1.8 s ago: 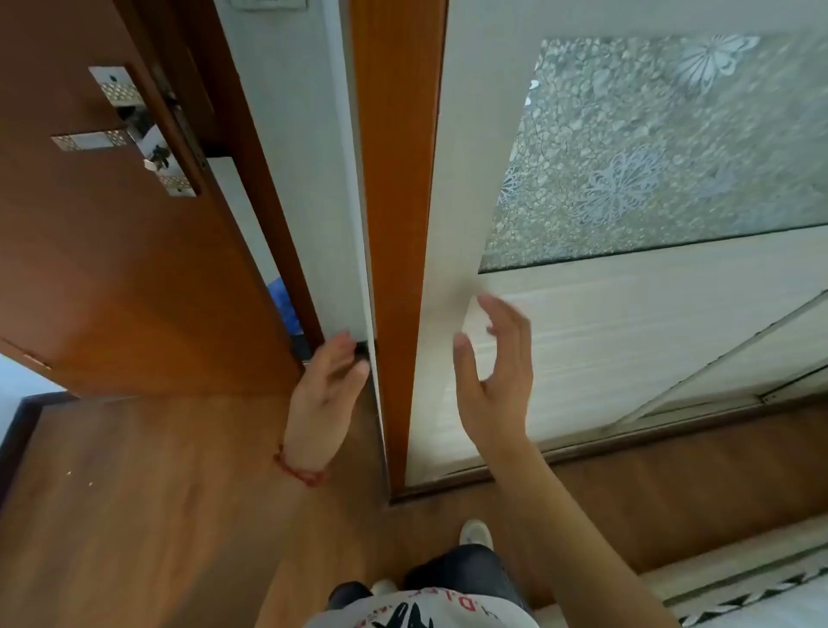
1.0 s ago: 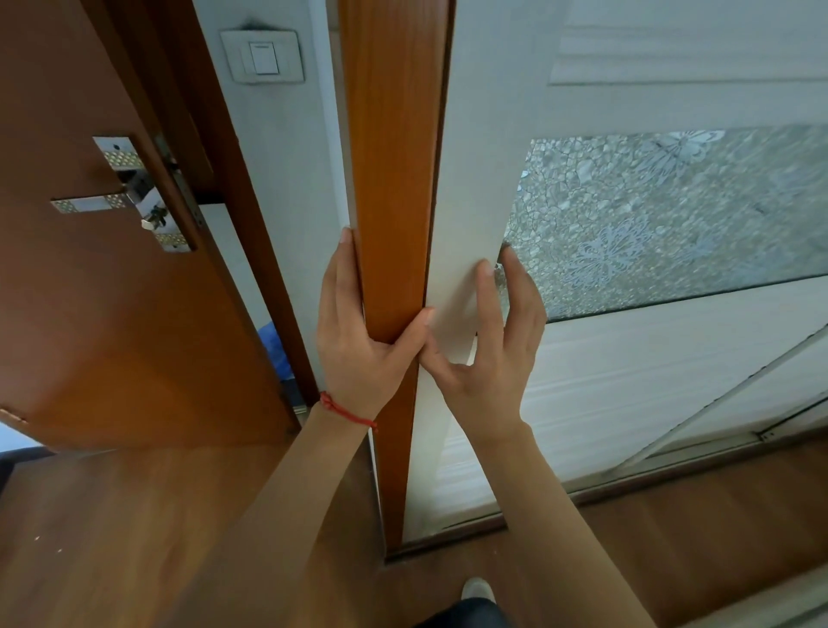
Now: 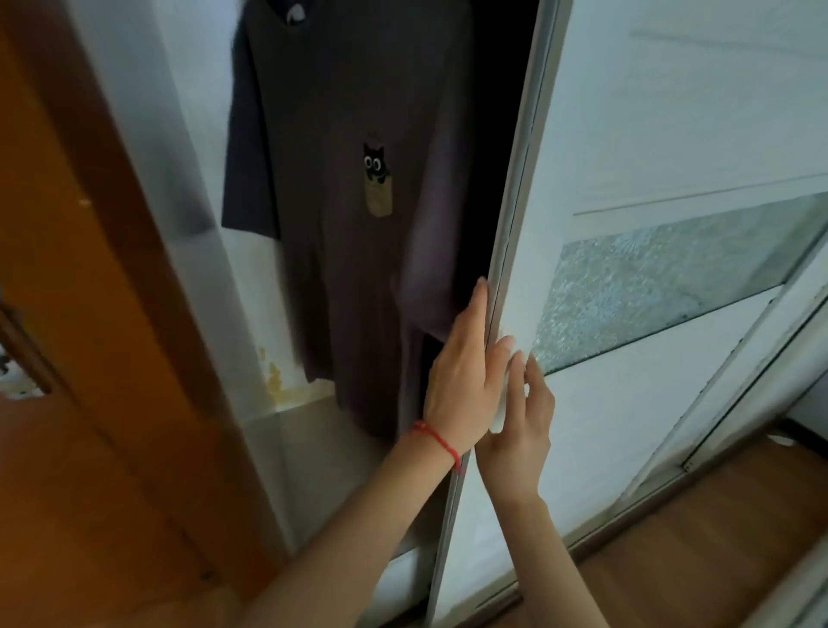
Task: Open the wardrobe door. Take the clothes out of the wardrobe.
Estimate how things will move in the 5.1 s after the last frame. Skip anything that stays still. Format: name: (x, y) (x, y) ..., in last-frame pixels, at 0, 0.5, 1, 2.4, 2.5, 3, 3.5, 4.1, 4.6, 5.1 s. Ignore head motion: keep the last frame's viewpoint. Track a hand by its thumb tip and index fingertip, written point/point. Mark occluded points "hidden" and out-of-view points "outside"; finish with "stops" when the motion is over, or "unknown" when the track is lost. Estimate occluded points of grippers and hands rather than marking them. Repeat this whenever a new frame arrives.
white sliding wardrobe door: (673, 285) (747, 250) (793, 233) outside stops
grey-purple T-shirt on blue hanger: (362, 207) (362, 207) (362, 207) (362, 207) (362, 207) (362, 207) (394, 217) (403, 196) (407, 268) (427, 411)
black Li-Ning T-shirt on blue hanger: hidden (487, 182) (487, 182) (487, 182) (487, 182) (487, 182) (488, 177) (507, 167) (540, 220) (561, 405)
left hand: (508, 332)/(482, 276) (612, 298)/(588, 256) (688, 277)/(659, 272) (666, 214)/(656, 198) (678, 182)/(669, 163) outside outside outside (418, 88)/(429, 101) (451, 251)/(461, 257)
right hand: (474, 392)/(517, 352) (570, 355)/(608, 321) (631, 347)/(665, 308) (656, 214)/(671, 184) (656, 171)/(665, 138) outside outside outside (590, 68)/(578, 90) (631, 227)/(609, 251)

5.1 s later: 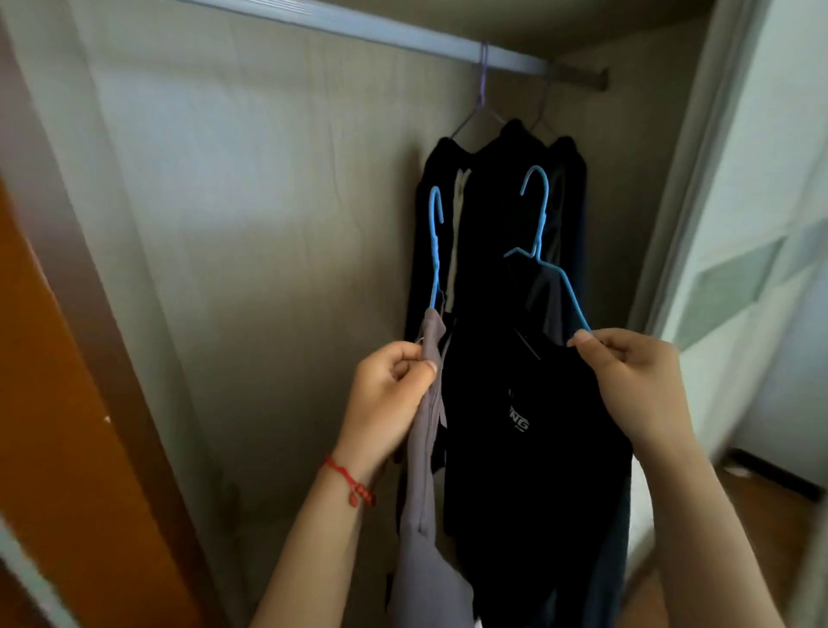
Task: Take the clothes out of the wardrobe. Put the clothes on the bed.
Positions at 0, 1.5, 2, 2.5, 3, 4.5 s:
grey-purple T-shirt on blue hanger: (423, 518) hidden hidden outside outside outside

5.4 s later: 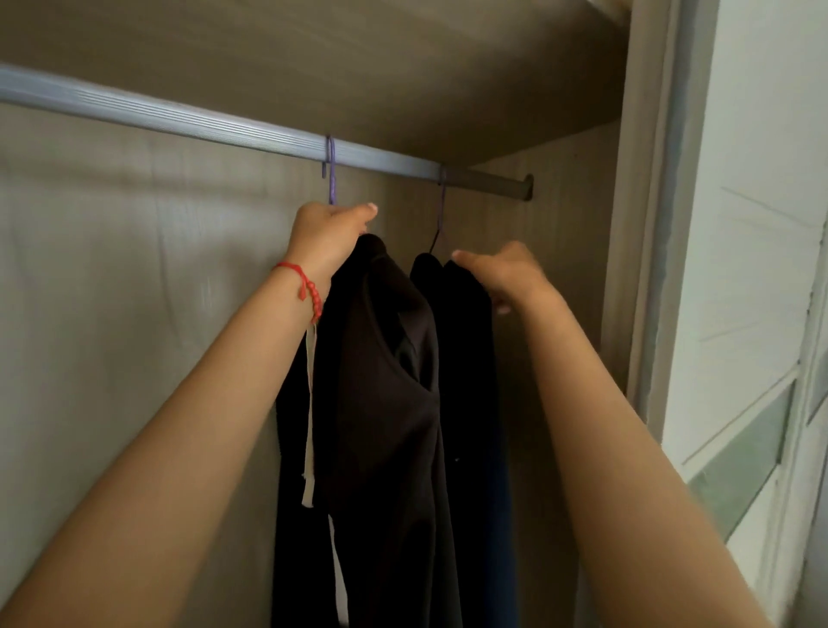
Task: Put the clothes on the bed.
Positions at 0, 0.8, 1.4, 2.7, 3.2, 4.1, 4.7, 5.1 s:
black trousers with white drawstring on purple hanger: (369, 453) (406, 417) (353, 504) outside hidden hidden hidden hidden
navy trousers on purple hanger: (476, 447) (440, 405) (432, 489) outside outside hidden hidden hidden
left hand: (374, 203)/(372, 221) (358, 209)/(350, 210) (327, 326)/(352, 325) unknown
right hand: (451, 250)/(476, 265) (434, 245)/(439, 263) (441, 390)/(432, 398) outside unknown

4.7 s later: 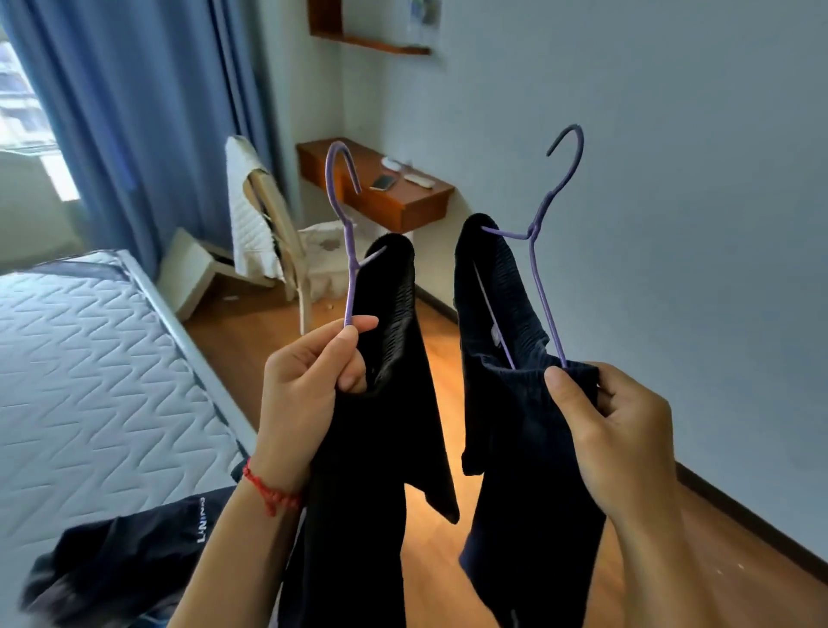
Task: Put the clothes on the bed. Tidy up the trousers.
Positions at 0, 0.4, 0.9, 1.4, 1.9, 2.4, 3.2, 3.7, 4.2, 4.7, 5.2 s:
black trousers with white drawstring on purple hanger: (356, 499) (328, 422) (394, 353) (278, 265) (186, 241) (198, 352) (187, 496) (192, 475) (202, 478) (172, 449) (81, 426)
navy trousers on purple hanger: (530, 499) (446, 403) (425, 342) (304, 285) (171, 275) (184, 396) (137, 468) stops
left hand: (349, 325)/(379, 319) (289, 281)/(313, 272) (285, 243)/(310, 230) (111, 95)/(143, 82) outside (70, 365)/(73, 346) (141, 450)/(133, 452) (71, 507)/(49, 512) (52, 557)/(35, 563) (0, 577)/outside outside
right hand: (546, 368)/(545, 393) (459, 285)/(462, 307) (423, 241)/(424, 247) (294, 161)/(304, 171) (124, 121)/(140, 132) (124, 337)/(132, 337) (153, 429)/(159, 428) (176, 426)/(174, 429) (186, 426)/(188, 426) (125, 394)/(124, 397) outside

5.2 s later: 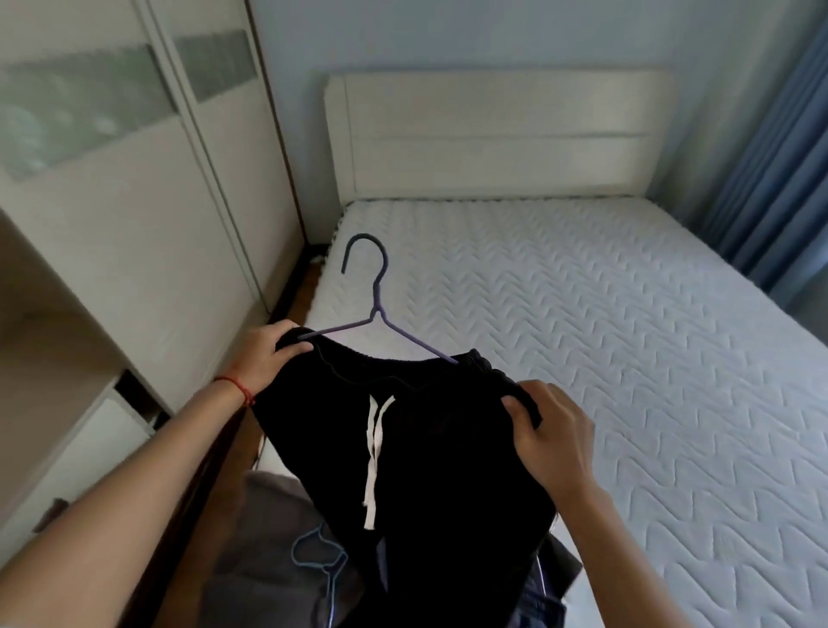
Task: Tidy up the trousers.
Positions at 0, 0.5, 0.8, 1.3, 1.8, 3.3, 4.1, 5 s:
black trousers with white drawstring on purple hanger: (408, 492) (334, 343) (360, 233) (630, 260) outside outside outside outside
left hand: (310, 344)/(301, 340) (109, 32)/(92, 19) outside unknown
right hand: (509, 395)/(508, 395) (543, 62)/(546, 72) outside unknown

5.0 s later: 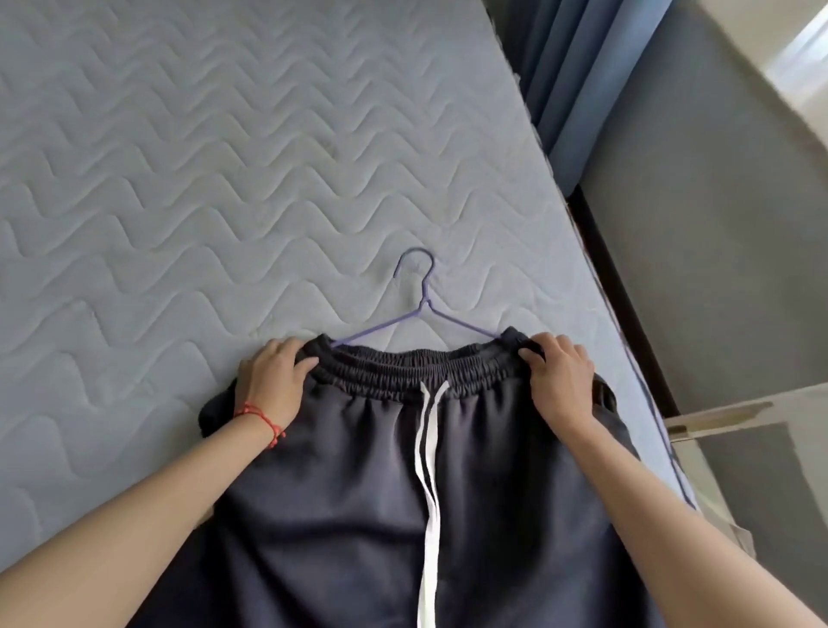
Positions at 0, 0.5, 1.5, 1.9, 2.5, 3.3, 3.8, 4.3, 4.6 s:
black trousers with white drawstring on purple hanger: (420, 531) (426, 484) (432, 550) (402, 619) (418, 601) outside outside outside outside
left hand: (310, 356)/(302, 346) (323, 290)/(309, 288) outside outside outside outside outside outside outside
right hand: (528, 348)/(533, 343) (512, 272)/(518, 269) outside outside outside outside outside outside outside

